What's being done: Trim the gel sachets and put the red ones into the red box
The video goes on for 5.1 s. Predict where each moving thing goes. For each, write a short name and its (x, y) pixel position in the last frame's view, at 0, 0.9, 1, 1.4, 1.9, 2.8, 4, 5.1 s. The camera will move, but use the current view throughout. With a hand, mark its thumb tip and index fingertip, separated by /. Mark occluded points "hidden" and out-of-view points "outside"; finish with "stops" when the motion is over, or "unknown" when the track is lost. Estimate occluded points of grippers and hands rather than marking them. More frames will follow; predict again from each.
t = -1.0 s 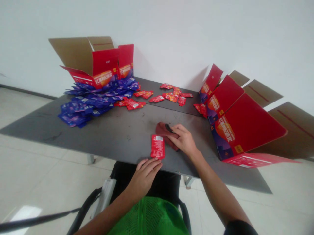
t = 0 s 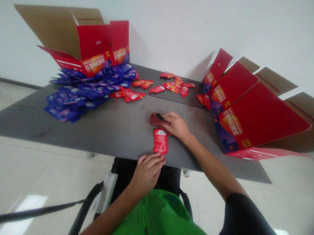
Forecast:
brown folded cloth: (158, 121) (153, 129) (155, 121) (151, 133) (148, 147) (174, 115) (168, 116) (156, 118)
left hand: (160, 166)/(167, 162) (161, 166)/(167, 162) (160, 166)/(167, 162) (160, 166)/(167, 162) (160, 166)/(167, 162) (166, 153)/(162, 136) (163, 165)/(167, 156) (163, 163)/(166, 156)
right hand: (161, 124)/(159, 117) (156, 131)/(153, 125) (159, 124)/(156, 118) (156, 136)/(152, 130) (156, 149)/(149, 143) (175, 115)/(174, 110) (170, 120)/(168, 113) (159, 121)/(157, 115)

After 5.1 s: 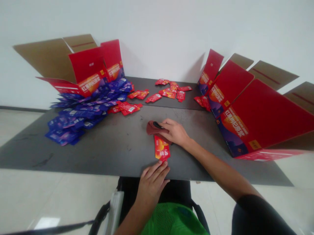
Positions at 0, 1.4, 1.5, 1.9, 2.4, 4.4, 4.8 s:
brown folded cloth: (155, 129) (168, 127) (170, 128) (176, 127) (178, 126) (172, 122) (172, 126)
red gel sachet: (162, 148) (161, 146) (162, 145) (162, 142) (158, 134) (209, 102) hidden
left hand: (168, 177)/(170, 168) (168, 166)/(167, 155) (169, 161)/(166, 151) (169, 151)/(161, 145) (159, 141)/(155, 144) (209, 101)/(206, 101) (164, 98)/(160, 96)
right hand: (158, 131)/(155, 125) (171, 128)/(168, 122) (173, 129)/(170, 122) (177, 126)/(175, 120) (179, 125)/(177, 122) (175, 127)/(171, 122) (175, 126)/(171, 120)

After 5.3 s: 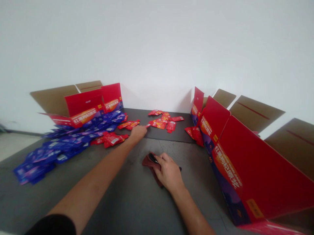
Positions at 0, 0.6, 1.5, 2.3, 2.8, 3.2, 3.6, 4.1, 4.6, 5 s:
brown folded cloth: (152, 163) (166, 157) (164, 160) (126, 187) (121, 196) (129, 183) (140, 168) (133, 177) (129, 185) (156, 160)
red gel sachet: (146, 127) (153, 171) (139, 200) (139, 211) (139, 216) (140, 208) (142, 202) (141, 205) (140, 210) (141, 202)
left hand: (148, 131)/(145, 128) (146, 164)/(150, 169) outside outside outside outside outside outside outside outside/(139, 208)
right hand: (153, 164)/(152, 157) (167, 159)/(165, 154) (165, 159)/(165, 153) (132, 195)/(129, 183) (130, 203)/(126, 189) (135, 191)/(132, 177) (143, 176)/(141, 166) (137, 183)/(136, 173) (135, 192)/(132, 180) (159, 163)/(158, 154)

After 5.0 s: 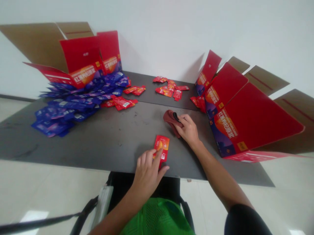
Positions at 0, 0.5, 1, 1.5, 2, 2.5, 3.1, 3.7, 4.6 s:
brown folded cloth: (172, 121) (178, 120) (179, 120) (142, 154) (142, 144) (142, 142) (142, 152) (142, 152) (179, 127)
red gel sachet: (161, 148) (162, 141) (155, 146) (154, 139) (151, 149) (152, 153) (153, 139) (153, 139) (156, 140)
left hand: (167, 167)/(162, 151) (160, 150)/(158, 137) (154, 164)/(155, 152) (160, 177)/(159, 165) (160, 176)/(159, 166) (160, 176)/(159, 166) (160, 176)/(159, 166) (160, 176)/(159, 166) (164, 148)/(157, 135)
right hand: (175, 123)/(173, 117) (181, 121)/(179, 115) (181, 121)/(179, 115) (150, 152)/(144, 146) (150, 145)/(144, 138) (150, 145)/(144, 137) (151, 152)/(144, 145) (150, 151)/(144, 144) (181, 127)/(179, 122)

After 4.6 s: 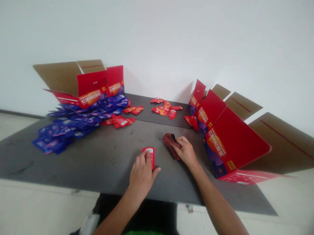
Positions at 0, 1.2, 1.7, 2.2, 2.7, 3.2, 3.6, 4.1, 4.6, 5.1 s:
brown folded cloth: (171, 144) (172, 159) (173, 161) (172, 157) (168, 149) (168, 149) (168, 148) (173, 144) (174, 145) (145, 170)
red gel sachet: (149, 157) (190, 122) hidden hidden hidden hidden hidden hidden hidden hidden
red gel sachet: (124, 123) (124, 123) (124, 123) (124, 123) (126, 122) (124, 121) (121, 118) (156, 149) (156, 168) (160, 158)
left hand: (157, 167)/(150, 152) (193, 119)/(190, 119) unknown
right hand: (173, 144)/(171, 139) (169, 150)/(167, 148) (170, 150)/(167, 147) (169, 149)/(167, 146) (169, 148)/(165, 143) (169, 147)/(166, 143) (169, 147)/(166, 143) (175, 144)/(172, 138) (175, 143)/(174, 137) (151, 171)/(145, 163)

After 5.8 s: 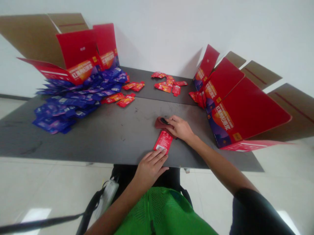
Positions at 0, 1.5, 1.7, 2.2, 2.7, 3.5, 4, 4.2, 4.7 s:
brown folded cloth: (163, 124) (159, 126) (151, 145) (151, 142) (171, 114) (182, 115) (180, 116) (172, 121) (166, 120)
red gel sachet: (163, 142) (164, 145) (168, 134) (169, 133) (166, 141) (176, 135) (172, 140) (170, 141) (169, 140)
left hand: (169, 168)/(169, 157) (169, 167)/(169, 157) (168, 168)/(167, 158) (169, 168)/(167, 159) (172, 164)/(170, 155) (175, 128)/(173, 127) (166, 165)/(169, 154) (169, 169)/(170, 159) (169, 167)/(170, 158)
right hand: (165, 128)/(162, 122) (163, 130)/(160, 122) (156, 147)/(152, 140) (158, 145)/(153, 138) (174, 116)/(173, 109) (184, 116)/(182, 110) (183, 116)/(181, 111) (176, 126)/(173, 118) (169, 125)/(166, 117)

